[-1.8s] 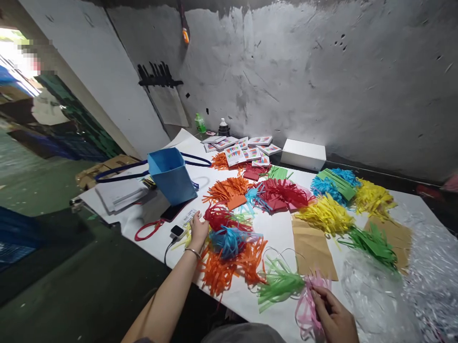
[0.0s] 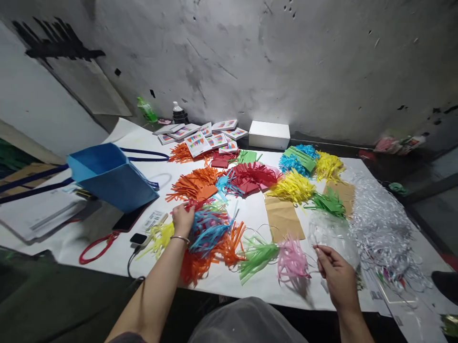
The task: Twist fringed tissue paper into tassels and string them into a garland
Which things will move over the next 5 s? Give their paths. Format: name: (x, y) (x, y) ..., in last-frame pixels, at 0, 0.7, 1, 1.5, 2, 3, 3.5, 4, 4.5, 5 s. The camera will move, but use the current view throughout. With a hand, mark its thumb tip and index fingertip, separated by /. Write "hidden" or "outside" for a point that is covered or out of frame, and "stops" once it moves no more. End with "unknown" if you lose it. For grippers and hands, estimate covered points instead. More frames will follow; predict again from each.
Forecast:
pink paper tassel: (292, 261) (296, 251) (276, 259) (258, 252) (249, 265) (223, 275) (169, 264) (197, 253) (213, 264) (248, 299)
yellow paper tassel: (160, 238) (160, 238) (160, 238) (160, 238) (160, 238) (160, 238) (159, 231) (175, 228) (245, 254) (271, 280)
thin white ribbon: (313, 250) (320, 236) (289, 245) (285, 244) (293, 250) (251, 237) (255, 237) (259, 237) (265, 237) (299, 254)
left hand: (197, 206)/(192, 204) (313, 275)/(314, 266) (289, 245)/(290, 252) (257, 229)/(255, 234) (261, 241)/(260, 248) (246, 289)/(246, 293) (161, 230)/(157, 228) (172, 243)/(168, 242) (250, 257)/(248, 242) (270, 254)/(268, 254)
right hand: (317, 250)/(314, 246) (322, 238)/(317, 235) (292, 244)/(290, 233) (296, 248)/(294, 256) (302, 253)/(300, 260) (245, 243)/(243, 248) unknown

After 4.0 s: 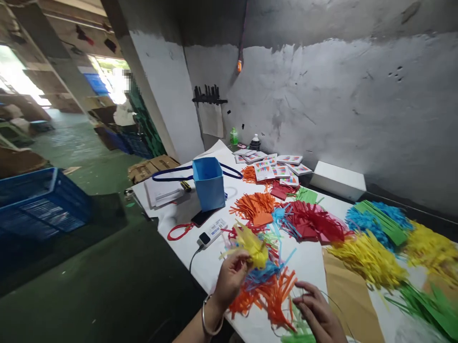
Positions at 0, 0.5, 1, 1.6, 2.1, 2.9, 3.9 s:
pink paper tassel: (247, 279) (304, 333) outside outside outside outside outside
yellow paper tassel: (253, 248) (313, 317) outside outside (311, 315) (312, 299) (312, 299)
thin white ribbon: (347, 314) (364, 322) outside outside outside outside outside
left hand: (251, 263)/(248, 260) (338, 337)/(334, 312) outside outside outside outside outside

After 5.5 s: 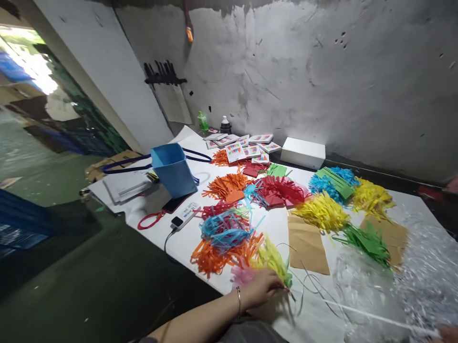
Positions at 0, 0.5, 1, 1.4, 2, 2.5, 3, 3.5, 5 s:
pink paper tassel: (243, 276) (256, 257) stops
red paper tassel: (216, 210) (220, 207) (233, 200) (269, 255) (270, 266) (279, 289) (263, 279) (251, 273) (274, 297)
blue paper tassel: (225, 232) (225, 232) (225, 232) (225, 232) (225, 232) (225, 232) (225, 232) (225, 232) (273, 287)
thin white ribbon: hidden (292, 266) (281, 250) (290, 249) (315, 272) (300, 271) (293, 278) (310, 287) (300, 272)
left hand: (282, 292)/(287, 290) (214, 204)/(215, 203) (234, 214)/(238, 214) (267, 260)/(271, 262) (274, 253)/(271, 254) (283, 272)/(283, 277) (289, 286)/(291, 294) (284, 310)/(288, 300) (283, 269)/(281, 267)

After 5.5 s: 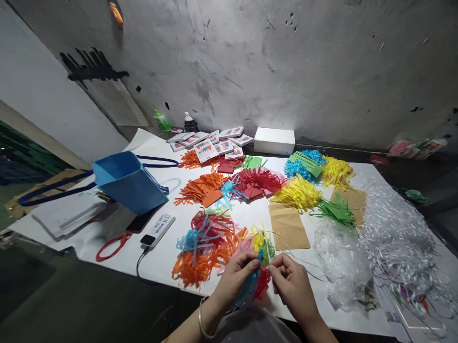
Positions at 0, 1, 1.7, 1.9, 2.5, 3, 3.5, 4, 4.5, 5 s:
blue paper tassel: (249, 283) (253, 278) (241, 277) (260, 280) (260, 280) (260, 280) (260, 280) (260, 280) (260, 280) (266, 272)
orange paper tassel: (195, 267) (195, 267) (195, 267) (187, 271) (231, 271) (252, 267) (251, 274) (250, 281) (250, 286) (253, 288)
thin white ribbon: (269, 257) (268, 256) (283, 275) (292, 265) (263, 254) (271, 243) (272, 252) (272, 255) (272, 257) (265, 263)
left hand: (260, 262)/(261, 262) (263, 263)/(264, 266) (276, 298)/(282, 291) (223, 251)/(228, 249) (234, 258)/(234, 253) (257, 257)/(257, 250) (255, 250)/(256, 252) (259, 255)/(258, 258) (261, 261)/(261, 267) (262, 265)/(266, 263)
right hand: (268, 264)/(273, 276) (266, 262)/(271, 275) (294, 244)/(293, 249) (304, 246)/(306, 247) (263, 255)/(262, 254) (260, 248)/(259, 247) (265, 255)/(263, 263) (267, 258)/(267, 267) (266, 262)/(265, 270) (263, 264)/(261, 271)

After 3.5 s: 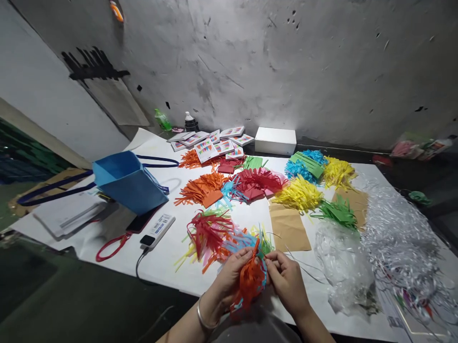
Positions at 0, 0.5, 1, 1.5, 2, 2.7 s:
blue paper tassel: (263, 276) (263, 276) (263, 276) (268, 271) (272, 266) (340, 266)
orange paper tassel: (250, 278) (250, 285) (250, 291) (252, 294) (276, 283) (331, 259)
light green paper tassel: (266, 248) (266, 248) (266, 248) (266, 248) (283, 254) hidden
thin white ribbon: (272, 255) (273, 258) (272, 261) (265, 267) (242, 245) (297, 247)
left hand: (255, 253)/(256, 255) (259, 259)/(258, 261) (261, 265)/(261, 270) (262, 268)/(266, 267) (189, 215)/(188, 221) (276, 266)/(278, 273)
right hand: (265, 259)/(263, 266) (268, 262)/(267, 271) (266, 266)/(265, 274) (263, 268)/(261, 275) (295, 265)/(288, 263) (274, 268)/(267, 260)

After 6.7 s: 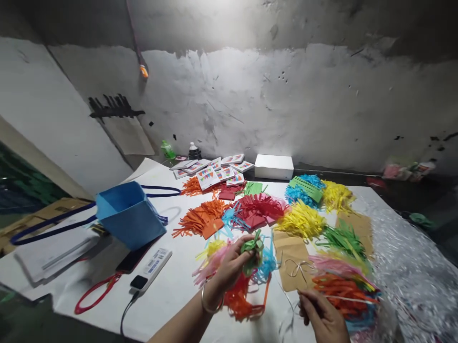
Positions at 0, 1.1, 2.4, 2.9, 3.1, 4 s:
light green paper tassel: (252, 252) (280, 326) (288, 331) (288, 329) (287, 328) (288, 336)
thin white ribbon: (293, 295) (307, 301) (308, 303) (307, 310) stops
left hand: (254, 252)/(255, 242) (293, 299)/(292, 298) (296, 303)/(294, 313) (297, 301)/(293, 315) (297, 303)/(294, 315) (300, 313)/(300, 319)
right hand: (304, 298)/(299, 295) (312, 312)/(305, 312) (312, 318)/(305, 318) (311, 323)/(305, 330) (314, 323)/(307, 329) (308, 318)/(303, 323)

